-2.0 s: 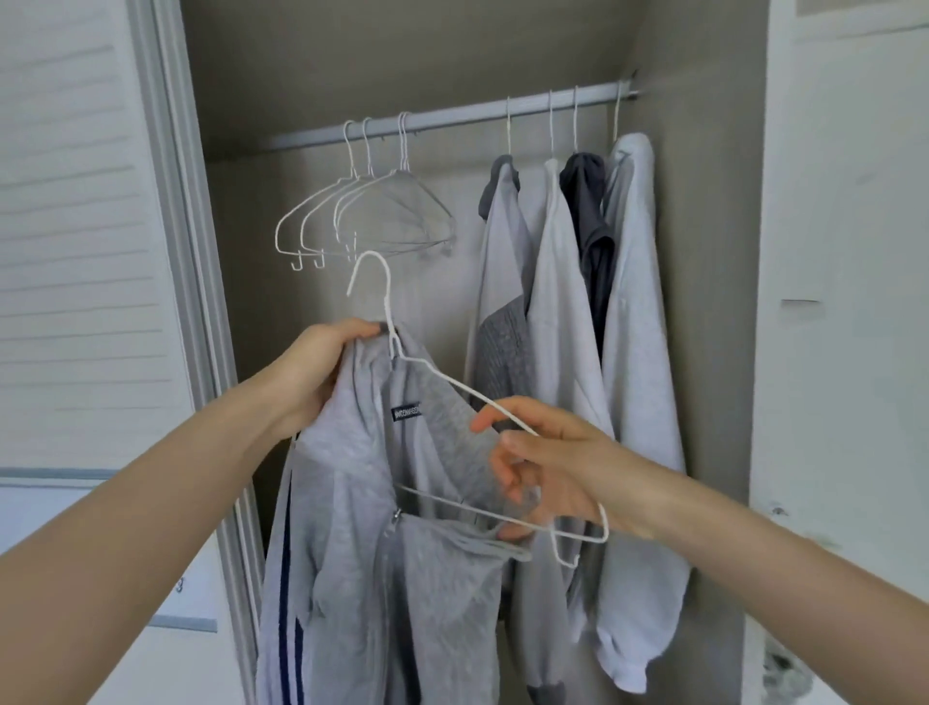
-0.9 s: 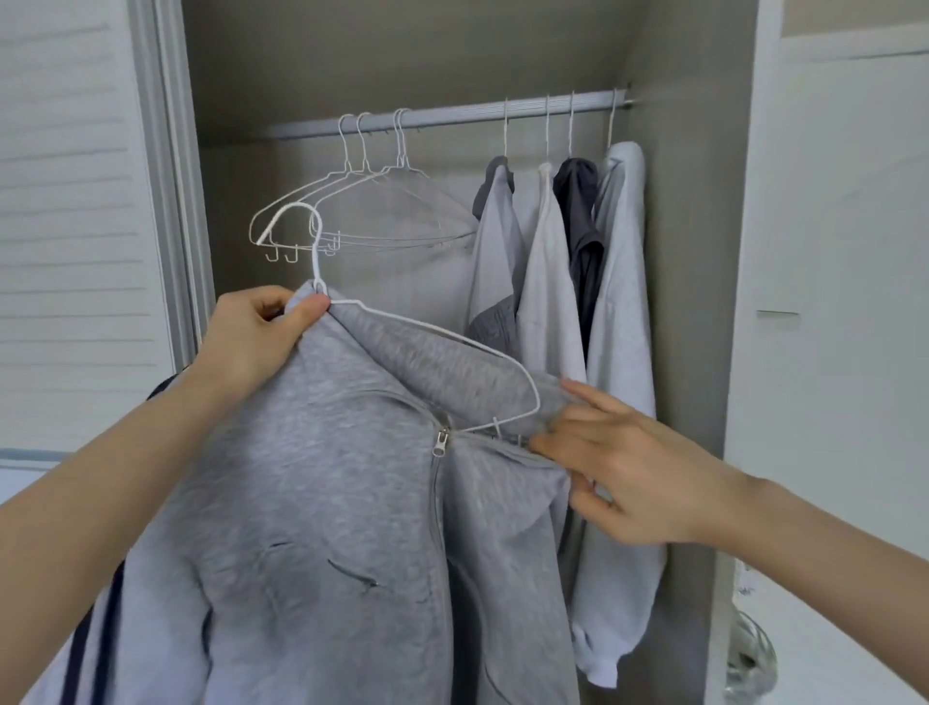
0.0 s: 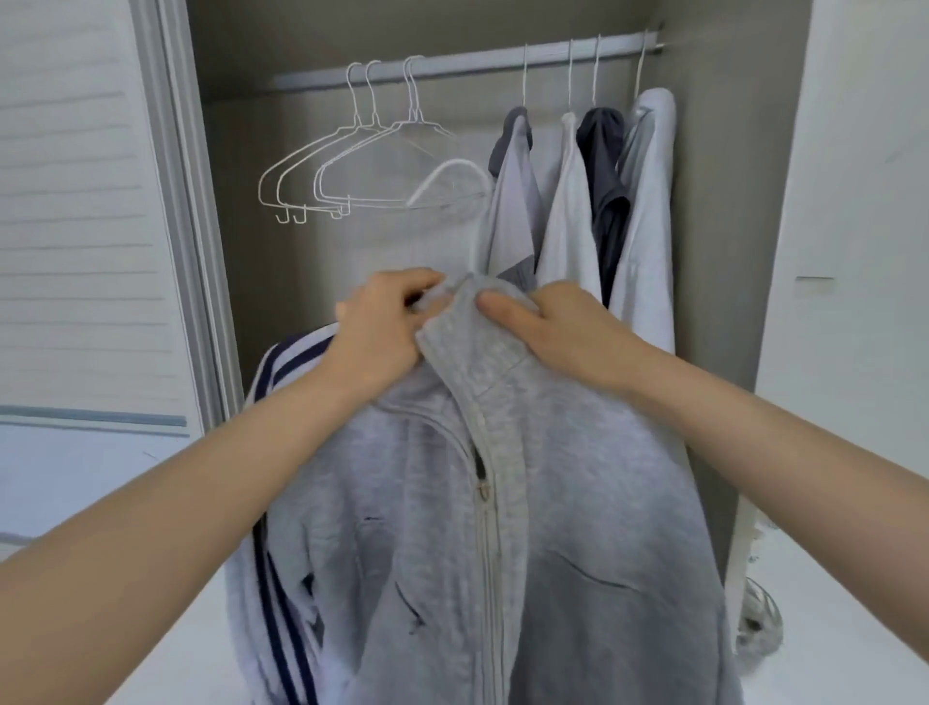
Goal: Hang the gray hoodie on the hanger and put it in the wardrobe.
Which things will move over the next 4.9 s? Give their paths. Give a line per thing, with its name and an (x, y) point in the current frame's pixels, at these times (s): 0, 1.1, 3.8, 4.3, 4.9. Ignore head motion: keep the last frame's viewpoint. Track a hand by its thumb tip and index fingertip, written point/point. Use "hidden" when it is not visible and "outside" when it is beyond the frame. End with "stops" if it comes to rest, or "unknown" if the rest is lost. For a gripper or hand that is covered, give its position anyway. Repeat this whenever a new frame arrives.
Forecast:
gray zip hoodie with navy stripes: (479, 509) (405, 494) (413, 267) (445, 284) (429, 340)
white wire hanger: (476, 327) (424, 281) (472, 92) (470, 132) (458, 140)
left hand: (453, 294)/(446, 311) (319, 274)/(287, 296) (399, 252)/(401, 198) (425, 308)/(444, 254) (411, 365)/(413, 326)
right hand: (481, 293)/(543, 336) (520, 328)/(537, 331) (435, 93)/(444, 95) (481, 134)/(478, 146) (429, 252)/(448, 240)

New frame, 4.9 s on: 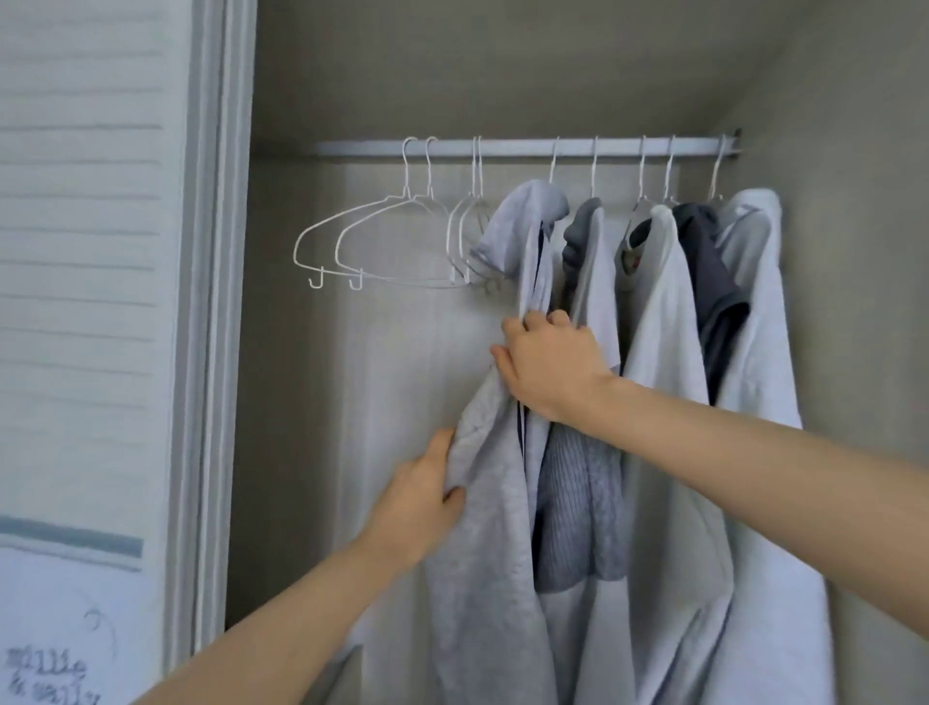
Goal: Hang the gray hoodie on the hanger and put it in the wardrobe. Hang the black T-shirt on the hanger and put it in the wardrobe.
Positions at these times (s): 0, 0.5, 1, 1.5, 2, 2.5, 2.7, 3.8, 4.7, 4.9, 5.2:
gray zip hoodie with navy stripes: (496, 458) (489, 493) (489, 493) hidden hidden hidden hidden hidden hidden hidden hidden
left hand: (460, 483)/(464, 430) outside/(375, 624) unknown
right hand: (499, 342)/(518, 329) (453, 652)/(459, 551) unknown

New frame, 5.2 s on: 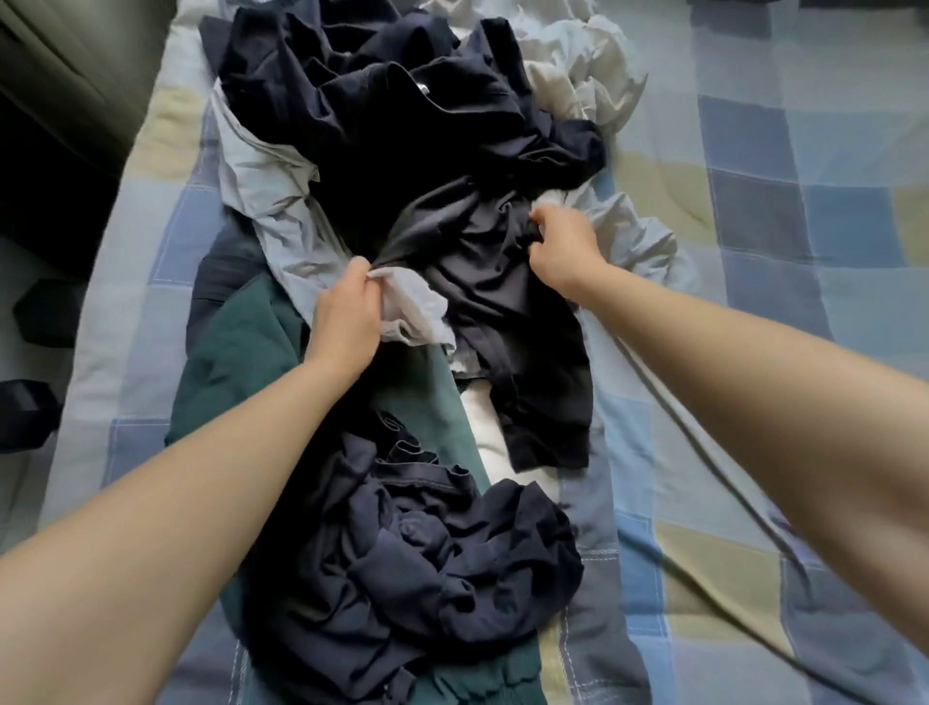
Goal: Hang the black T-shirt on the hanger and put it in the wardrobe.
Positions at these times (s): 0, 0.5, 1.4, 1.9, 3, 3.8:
black T-shirt: (406, 102) (411, 206) (449, 428) (443, 438) hidden hidden
black long-sleeve T-shirt: (501, 298) (409, 431) outside stops
off-white garment: (566, 87) (551, 163) (547, 320) (544, 337) stops
left hand: (368, 275)/(368, 294) (180, 471)/(191, 492) (288, 655)/(270, 515) (423, 579)/(449, 582) unknown
right hand: (546, 244)/(533, 238) (505, 456)/(460, 434) outside outside/(565, 663) unknown

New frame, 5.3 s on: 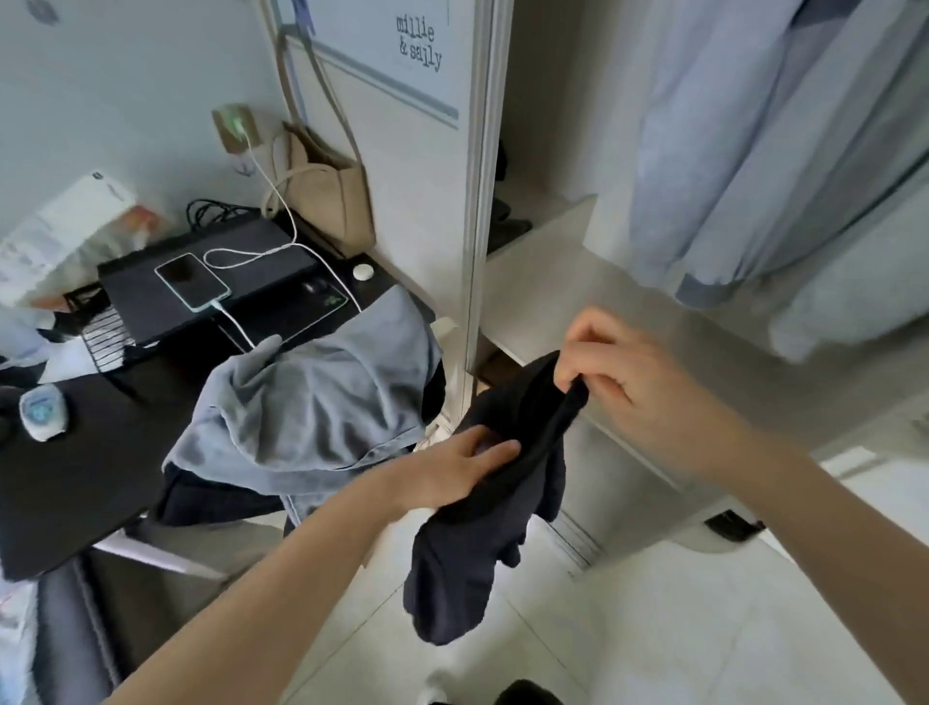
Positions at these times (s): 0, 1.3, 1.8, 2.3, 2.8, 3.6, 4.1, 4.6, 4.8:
black T-shirt: (486, 494) (583, 276) (564, 212) (509, 120) outside outside outside outside outside
left hand: (522, 439)/(512, 445) (539, 209)/(556, 173) (436, 128)/(442, 133) outside outside outside outside outside outside
right hand: (579, 364)/(562, 397) (670, 93)/(672, 112) (647, 69)/(653, 54) (673, 48)/(664, 59) outside outside outside outside outside

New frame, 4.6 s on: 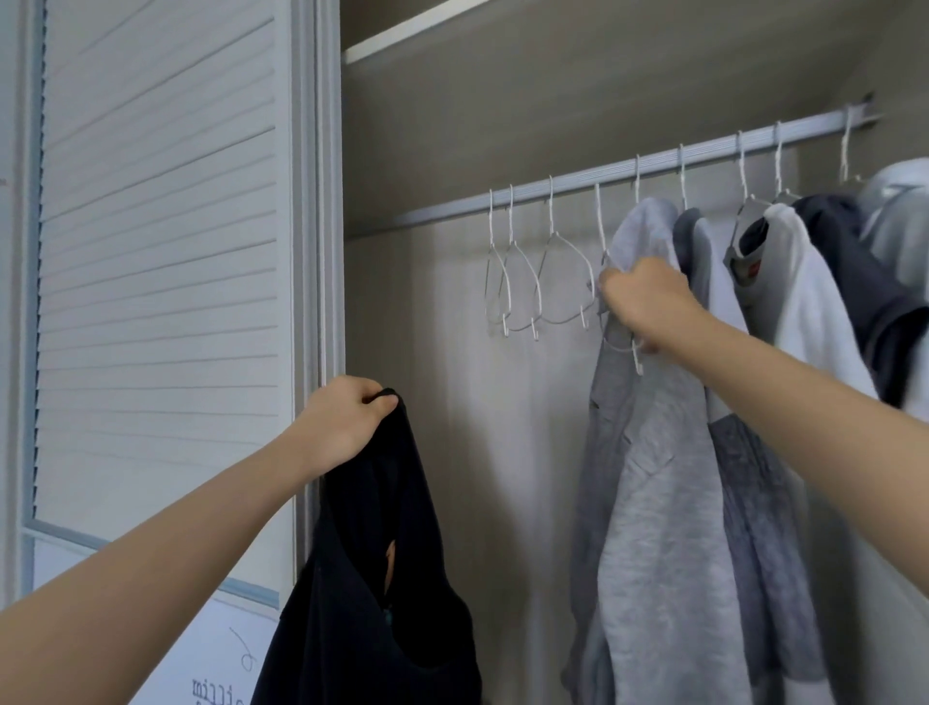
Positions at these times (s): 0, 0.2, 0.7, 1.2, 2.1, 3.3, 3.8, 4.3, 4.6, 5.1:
white wire hanger: (613, 302) (640, 351) (702, 500) (680, 524) (555, 505) (399, 563) (370, 509) (509, 417) (620, 366) (556, 268)
black T-shirt: (370, 581) (386, 614) (406, 677) (413, 694) outside outside outside (542, 660) (674, 615) (511, 506)
left hand: (391, 391)/(372, 425) (407, 422)/(384, 446) (424, 442)/(403, 476) (421, 443)/(414, 466) (502, 387)/(461, 415) (386, 474)/(386, 481) (194, 475)/(170, 524) (388, 423)/(401, 412) (497, 446)/(506, 400) (576, 385)/(557, 341)
right hand: (611, 270)/(616, 301) (648, 321)/(644, 358) (866, 479)/(905, 513) (904, 482)/outside (743, 507)/(776, 554) (474, 506)/(492, 523) (535, 500)/(525, 464) (786, 381)/(736, 407) (791, 285)/(738, 321) (546, 218)/(545, 256)

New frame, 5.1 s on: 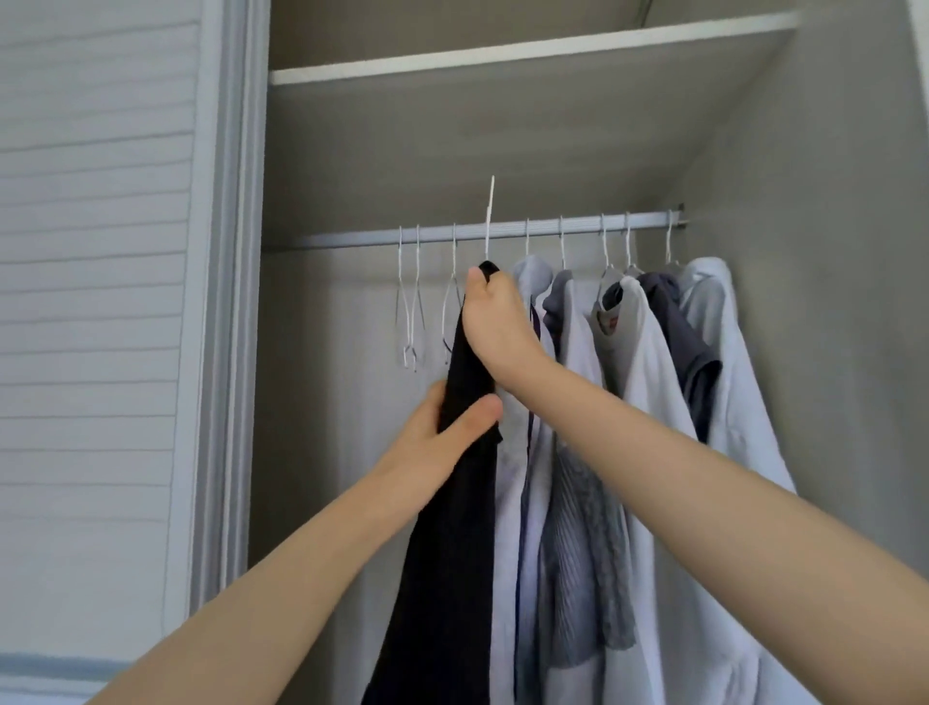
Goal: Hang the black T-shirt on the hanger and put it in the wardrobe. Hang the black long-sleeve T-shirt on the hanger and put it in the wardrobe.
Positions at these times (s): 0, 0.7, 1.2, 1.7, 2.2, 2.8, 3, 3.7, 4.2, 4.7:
black T-shirt: (450, 523) (438, 445) (447, 482) (460, 468) (460, 468) hidden hidden hidden hidden hidden
left hand: (509, 413)/(483, 374) (411, 425)/(410, 444) (419, 502)/(415, 505) (344, 609)/(356, 587) unknown
right hand: (475, 268)/(474, 300) (484, 296)/(487, 297) (471, 376)/(477, 342) (397, 573)/(409, 508) unknown

